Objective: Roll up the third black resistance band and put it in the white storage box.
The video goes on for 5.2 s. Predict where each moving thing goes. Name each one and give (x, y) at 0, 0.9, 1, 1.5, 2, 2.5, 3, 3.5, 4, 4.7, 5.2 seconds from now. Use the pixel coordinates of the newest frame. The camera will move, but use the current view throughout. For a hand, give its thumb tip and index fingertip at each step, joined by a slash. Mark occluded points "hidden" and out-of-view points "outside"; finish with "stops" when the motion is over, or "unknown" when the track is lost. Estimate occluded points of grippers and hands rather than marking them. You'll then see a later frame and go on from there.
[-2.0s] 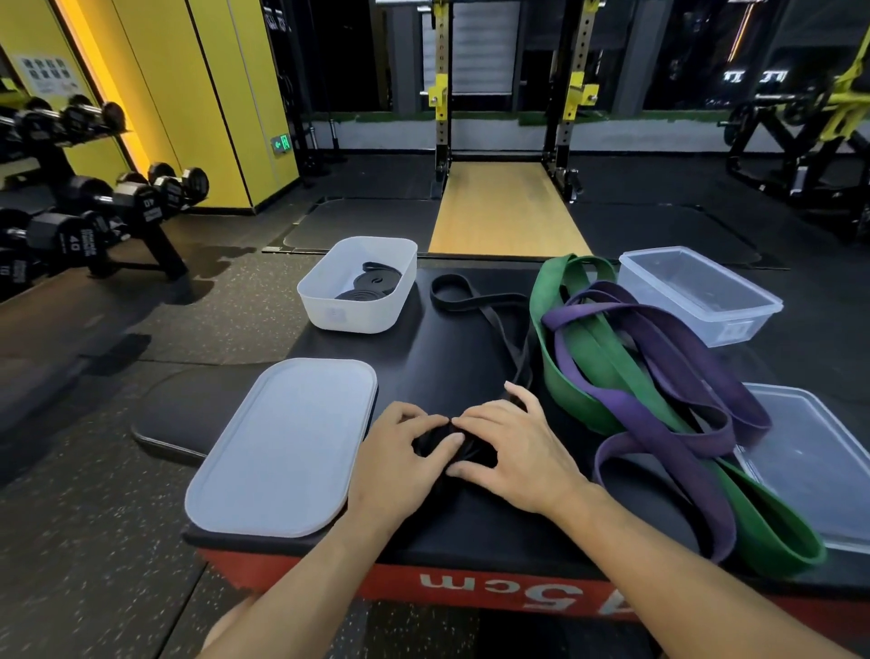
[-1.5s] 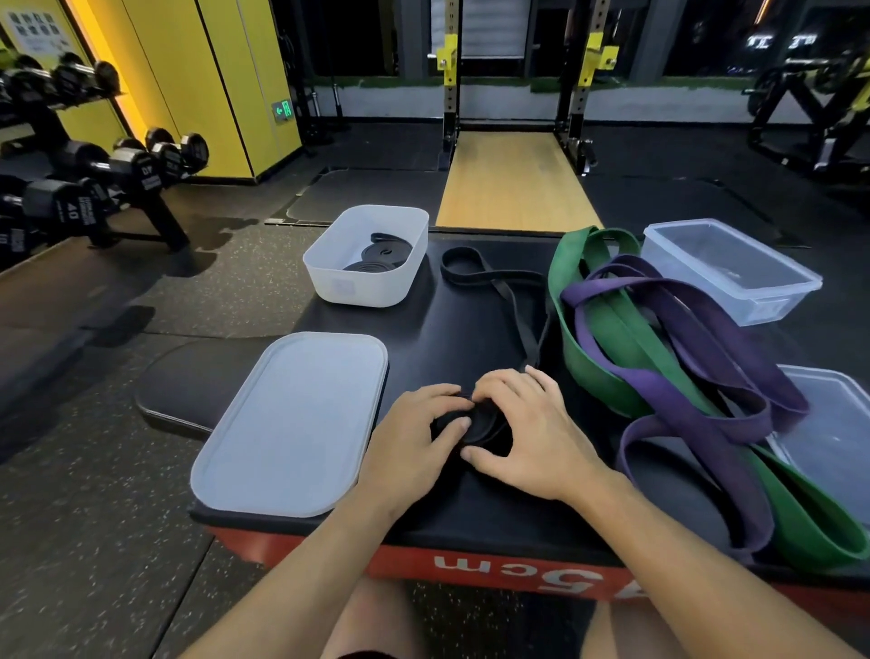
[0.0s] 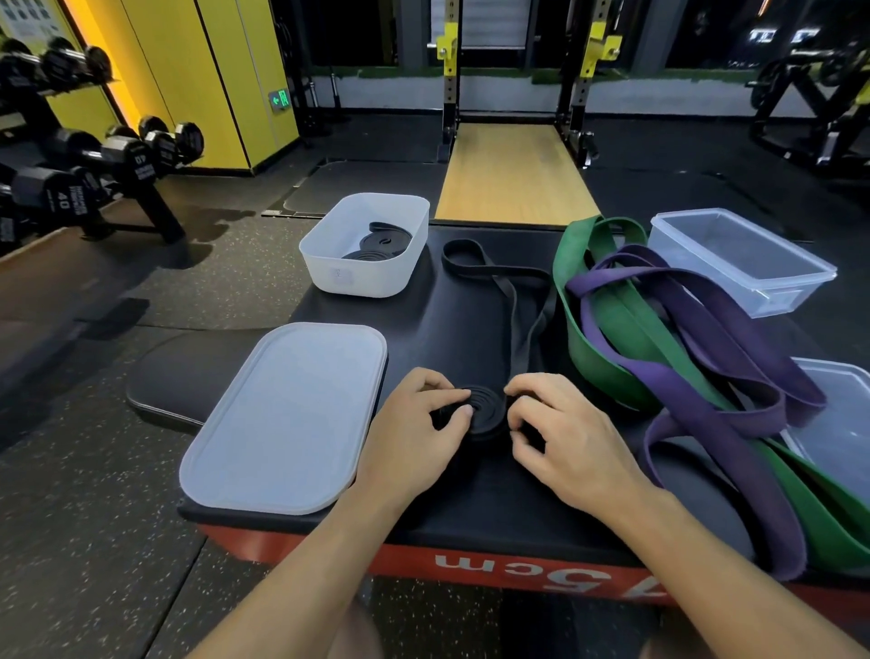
left hand: (467, 404)/(472, 390) (489, 411)/(470, 388) (491, 413)/(471, 387) (499, 424)/(472, 388) (487, 419)/(472, 391) (491, 448)/(471, 403) (476, 454)/(489, 399) (477, 423)/(500, 407) (481, 425)/(502, 411) (491, 451)/(500, 420) (472, 447)/(488, 423)
right hand: (521, 436)/(521, 431) (532, 430)/(520, 423) (534, 436)/(524, 432) (521, 457)/(528, 452) (512, 419)/(508, 393) (511, 426)/(512, 414) (493, 449)/(478, 373) (474, 456)/(484, 390) (487, 448)/(488, 385) (515, 444)/(528, 405) (524, 442)/(533, 439)

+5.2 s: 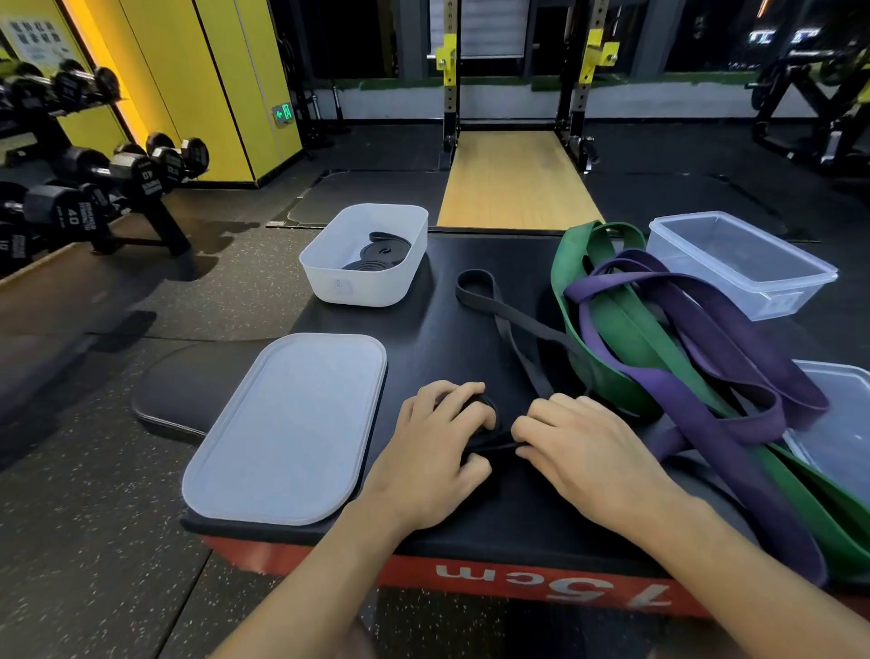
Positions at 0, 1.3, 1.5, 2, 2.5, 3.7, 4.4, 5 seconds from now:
black resistance band: (492, 428) (491, 413) (490, 411) (485, 409) (491, 408) (478, 411) (470, 411) (483, 411)
left hand: (471, 455)/(487, 431) (460, 455)/(482, 443) (460, 449)/(482, 433) (480, 442)/(504, 428) (466, 447)/(499, 431) (462, 433)/(475, 373) (467, 417)/(463, 378) (467, 425)/(476, 348)
right hand: (523, 450)/(532, 447) (525, 435)/(513, 416) (515, 428)/(519, 427) (513, 436)/(507, 420) (507, 432)/(489, 364) (483, 432)/(484, 384) (493, 437)/(490, 396) (476, 448)/(483, 369)

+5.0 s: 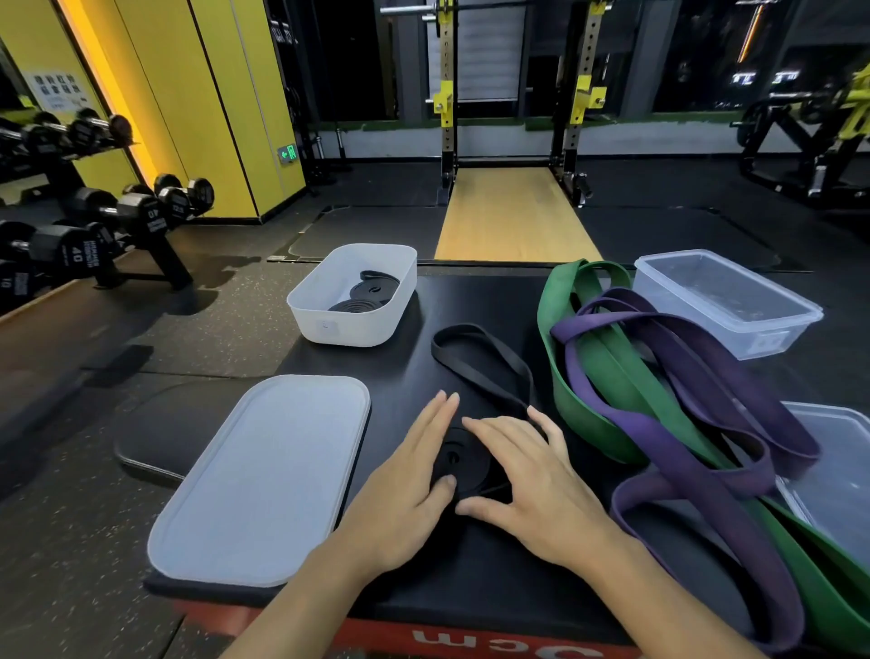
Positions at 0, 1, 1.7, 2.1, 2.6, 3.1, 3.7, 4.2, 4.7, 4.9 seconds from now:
left hand: (448, 475)/(456, 394) (465, 478)/(458, 431) (464, 475)/(467, 449) (468, 477)/(462, 471) (481, 508)/(455, 485) (481, 505)/(455, 486) stops
right hand: (455, 501)/(464, 416) (448, 500)/(472, 434) (448, 513)/(480, 459) (478, 498)/(498, 496) (488, 498)/(503, 490) (532, 472)/(513, 456) (513, 451)/(522, 444) (541, 433)/(516, 426) (485, 486)/(455, 409) (486, 487)/(445, 414)

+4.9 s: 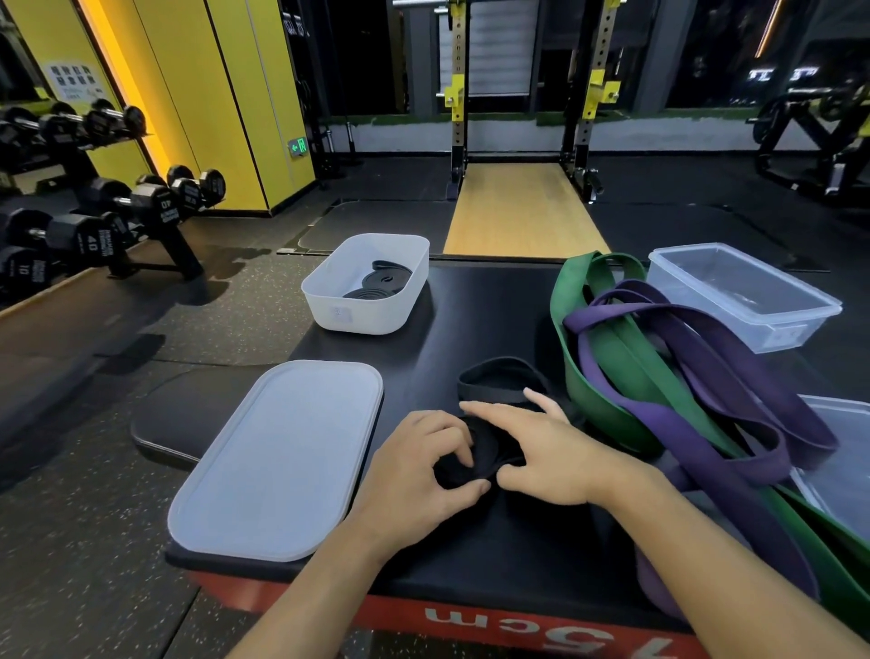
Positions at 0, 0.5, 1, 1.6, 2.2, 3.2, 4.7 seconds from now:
left hand: (488, 484)/(466, 469) (468, 482)/(478, 454) (477, 465)/(472, 460) (479, 464)/(482, 459) (497, 484)/(480, 466) (483, 499)/(471, 476) (476, 493)/(460, 479)
right hand: (499, 471)/(458, 399) (477, 477)/(481, 413) (482, 487)/(506, 449) (510, 463)/(504, 457) (519, 475)/(517, 471) (500, 495)/(486, 438) (550, 506)/(551, 467)

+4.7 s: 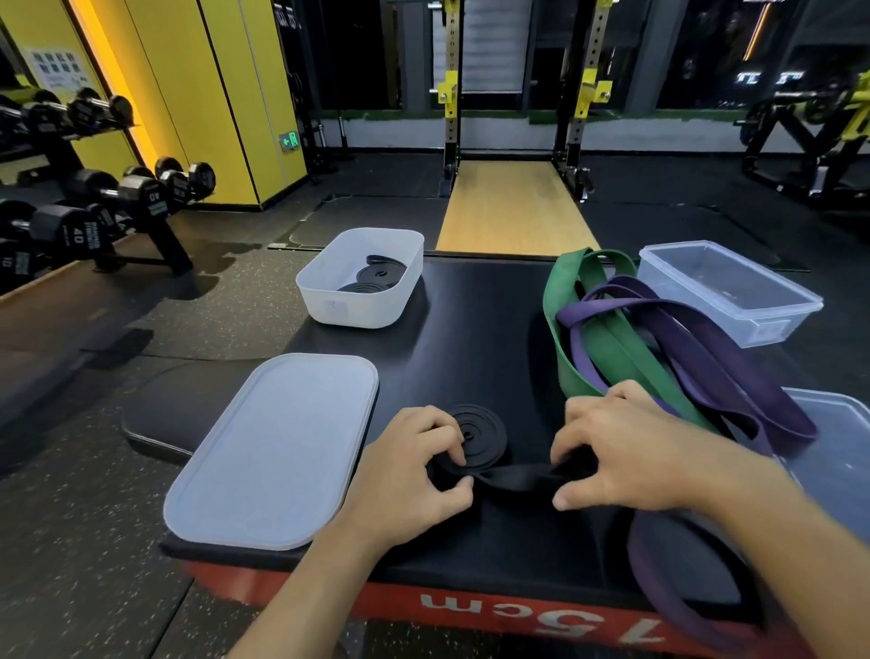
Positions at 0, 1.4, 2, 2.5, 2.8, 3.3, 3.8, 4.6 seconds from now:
left hand: (471, 481)/(456, 469) (471, 483)/(458, 470) (469, 481)/(458, 469) (469, 482)/(461, 471) (468, 483)/(460, 471) (472, 482)/(459, 467) (478, 463)/(460, 470) (470, 463)/(463, 461)
right hand: (543, 494)/(543, 457) (599, 391)/(582, 404) (668, 491)/(632, 475) (671, 387)/(640, 368) (629, 366)/(613, 344) (530, 438)/(534, 437) (502, 453)/(518, 469) (503, 445)/(508, 400)

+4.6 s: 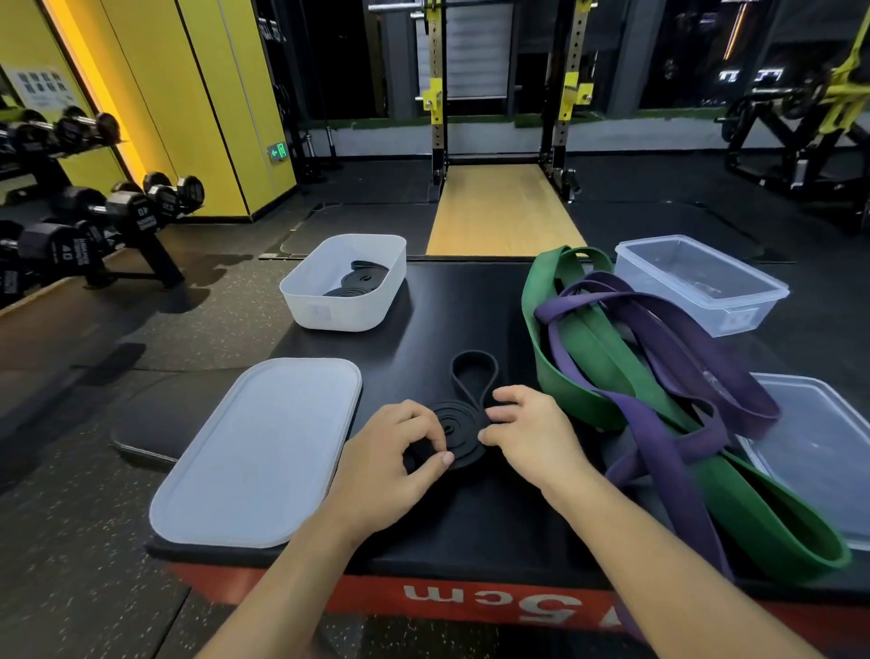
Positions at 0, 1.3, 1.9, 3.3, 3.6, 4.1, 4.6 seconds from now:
left hand: (449, 455)/(441, 454) (434, 451)/(441, 427) (432, 452)/(444, 399) (444, 430)/(446, 411) (463, 467)/(453, 414) (483, 494)/(455, 422) (465, 464)/(438, 410)
right hand: (482, 438)/(487, 394) (469, 406)/(467, 395) (431, 481)/(444, 403) (471, 483)/(457, 387) (454, 498)/(461, 389) (491, 484)/(468, 400) (474, 455)/(449, 387)

